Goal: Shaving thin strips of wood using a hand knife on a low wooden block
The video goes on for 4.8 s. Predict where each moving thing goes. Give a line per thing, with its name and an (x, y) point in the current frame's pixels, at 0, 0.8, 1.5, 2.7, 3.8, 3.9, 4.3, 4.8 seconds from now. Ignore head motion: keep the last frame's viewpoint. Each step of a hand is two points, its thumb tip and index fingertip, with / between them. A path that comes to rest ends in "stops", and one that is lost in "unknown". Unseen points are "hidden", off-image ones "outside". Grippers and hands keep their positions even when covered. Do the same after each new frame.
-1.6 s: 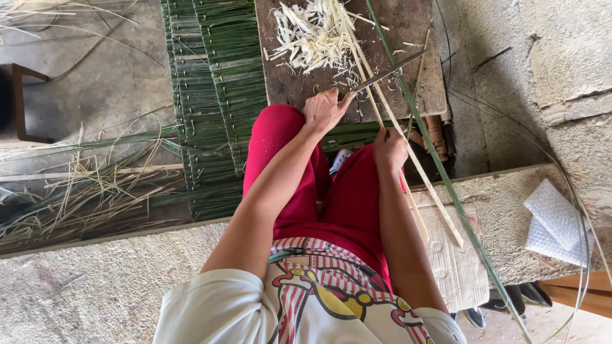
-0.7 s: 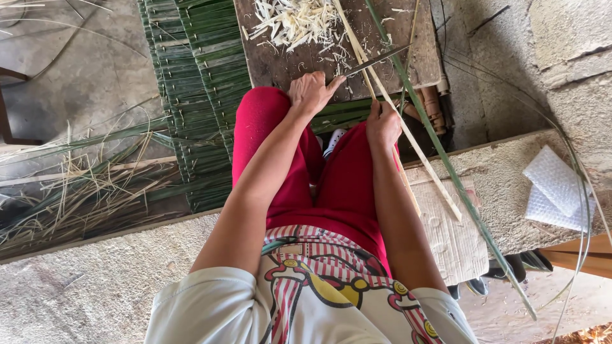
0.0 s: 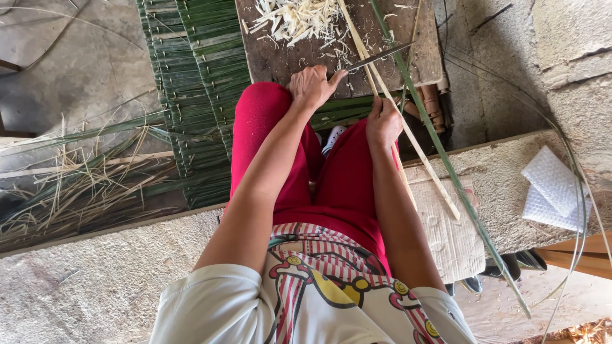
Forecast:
long-bladed knife: (368, 60) (350, 34) (369, 65) (344, 27) (357, 51) (362, 53) (343, 29) (333, 26)
left hand: (342, 68)/(321, 84) (333, 51)/(310, 68) (343, 74)/(315, 86) (323, 43)/(300, 61) (335, 59)/(310, 73) (338, 64)/(312, 76) (323, 45)/(302, 64) (318, 41)/(300, 62)
right hand: (377, 97)/(376, 103) (374, 103)/(375, 111) stops

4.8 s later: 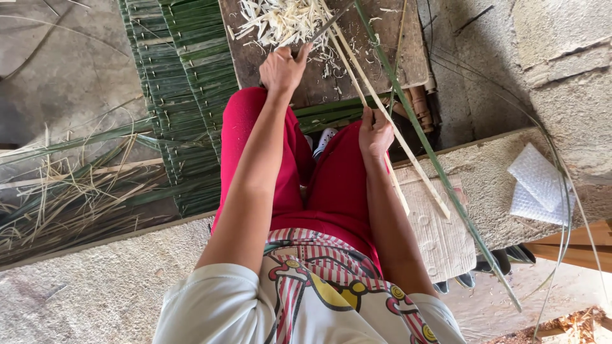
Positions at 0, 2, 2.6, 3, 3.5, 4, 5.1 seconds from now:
long-bladed knife: (323, 29) hidden (341, 29) (322, 20) (341, 43) (343, 53) (345, 56)
thin pale wood strip: (358, 87) (364, 89) (350, 91) (342, 88) (357, 84) stops
left hand: (309, 44)/(291, 64) outside (343, 67)/(340, 72) (328, 53)/(324, 58) (321, 54)/(297, 69) (325, 65)/(303, 79) (324, 63)/(302, 77)
right hand: (369, 108)/(366, 115) (369, 108)/(368, 112) (359, 109)/(360, 112) (355, 118)/(352, 124) (366, 101)/(368, 106) stops

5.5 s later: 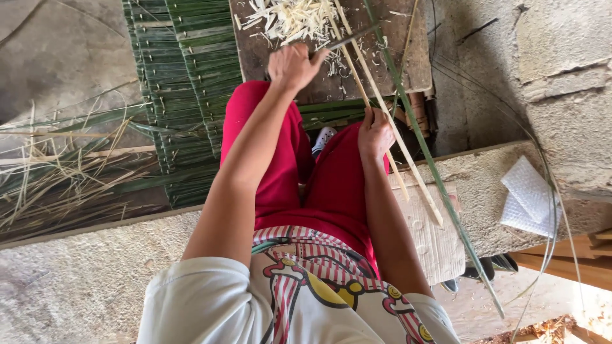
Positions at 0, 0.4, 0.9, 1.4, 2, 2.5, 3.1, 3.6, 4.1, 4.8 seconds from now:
long-bladed knife: (346, 39) (357, 54) (358, 56) (347, 41) (356, 55) (330, 18) (355, 52) (351, 39) (363, 63) (363, 62)
left hand: (328, 48)/(301, 65) (336, 61)/(310, 73) (336, 60)/(309, 73) (327, 49)/(302, 67) (333, 62)/(308, 77) (318, 28)/(296, 50) (333, 60)/(309, 74) (331, 49)/(305, 63) (338, 70)/(312, 82) (338, 66)/(311, 74)

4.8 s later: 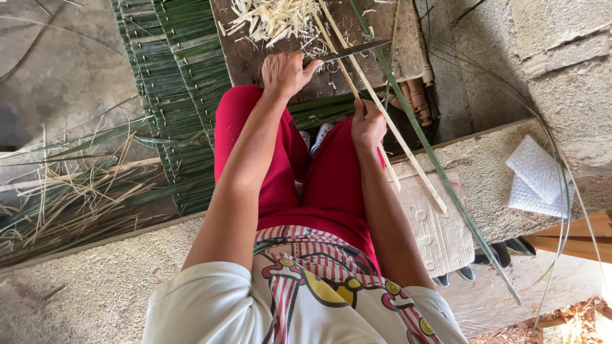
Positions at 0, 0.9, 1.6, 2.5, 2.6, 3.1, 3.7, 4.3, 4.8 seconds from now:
long-bladed knife: (344, 53) (351, 52) (331, 32) (346, 51) (346, 52) (344, 46) (352, 62) (354, 60) (318, 29)
left hand: (320, 59)/(294, 71) (323, 63)/(295, 74) (312, 45)/(292, 63) (320, 58)/(297, 70) (321, 58)/(298, 70) (316, 59)/(290, 71) (324, 70)/(296, 80) (329, 65)/(297, 76) (297, 41)/(277, 60)

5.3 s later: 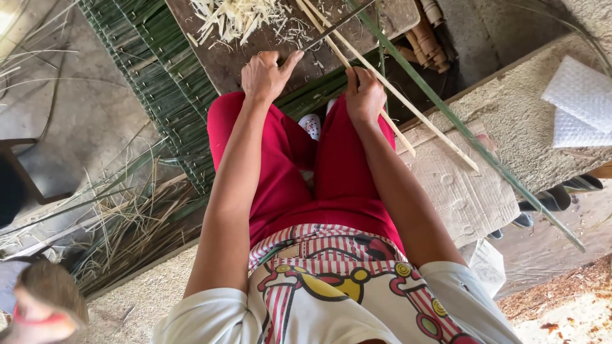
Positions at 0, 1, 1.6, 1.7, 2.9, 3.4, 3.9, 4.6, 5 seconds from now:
long-bladed knife: (326, 32) (283, 15) (319, 25) (298, 15) (329, 40) (308, 30) (331, 43) (326, 35) (332, 41)
left hand: (302, 52)/(272, 74) (268, 34)/(250, 62) (295, 46)/(266, 66) (279, 37)/(260, 59) (303, 55)/(275, 75) (284, 49)/(265, 71) (302, 62)/(272, 79) (297, 55)/(274, 75) (303, 58)/(273, 79)

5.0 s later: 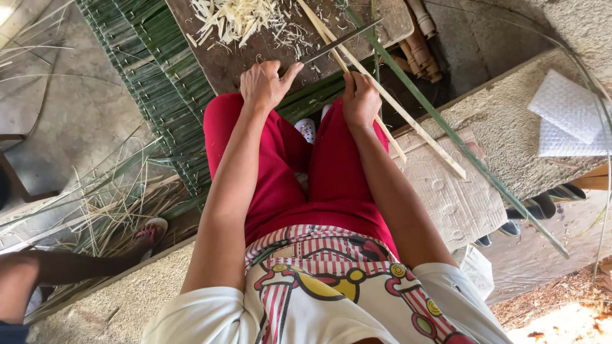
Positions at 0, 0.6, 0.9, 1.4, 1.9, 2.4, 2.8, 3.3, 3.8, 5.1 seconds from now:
long-bladed knife: (330, 47) (329, 47) (285, 16) (326, 43) (313, 31) (324, 35) (326, 42) (328, 48) (327, 42) (325, 43)
left hand: (301, 62)/(271, 82) (302, 60)/(274, 79) (270, 32)/(253, 57) (298, 59)/(272, 79) (291, 51)/(270, 73) (297, 57)/(273, 77) (300, 60)/(275, 79) (302, 64)/(276, 81) (302, 58)/(279, 79) (300, 59)/(277, 82)
right hand: (348, 76)/(349, 74) (347, 78)/(348, 76) (347, 79)/(348, 79) (346, 79)/(347, 78) (345, 83)/(347, 76) (353, 86)/(353, 81) (348, 75)/(351, 82) (346, 73)/(352, 86) (346, 69)/(350, 77) (344, 73)/(349, 83)

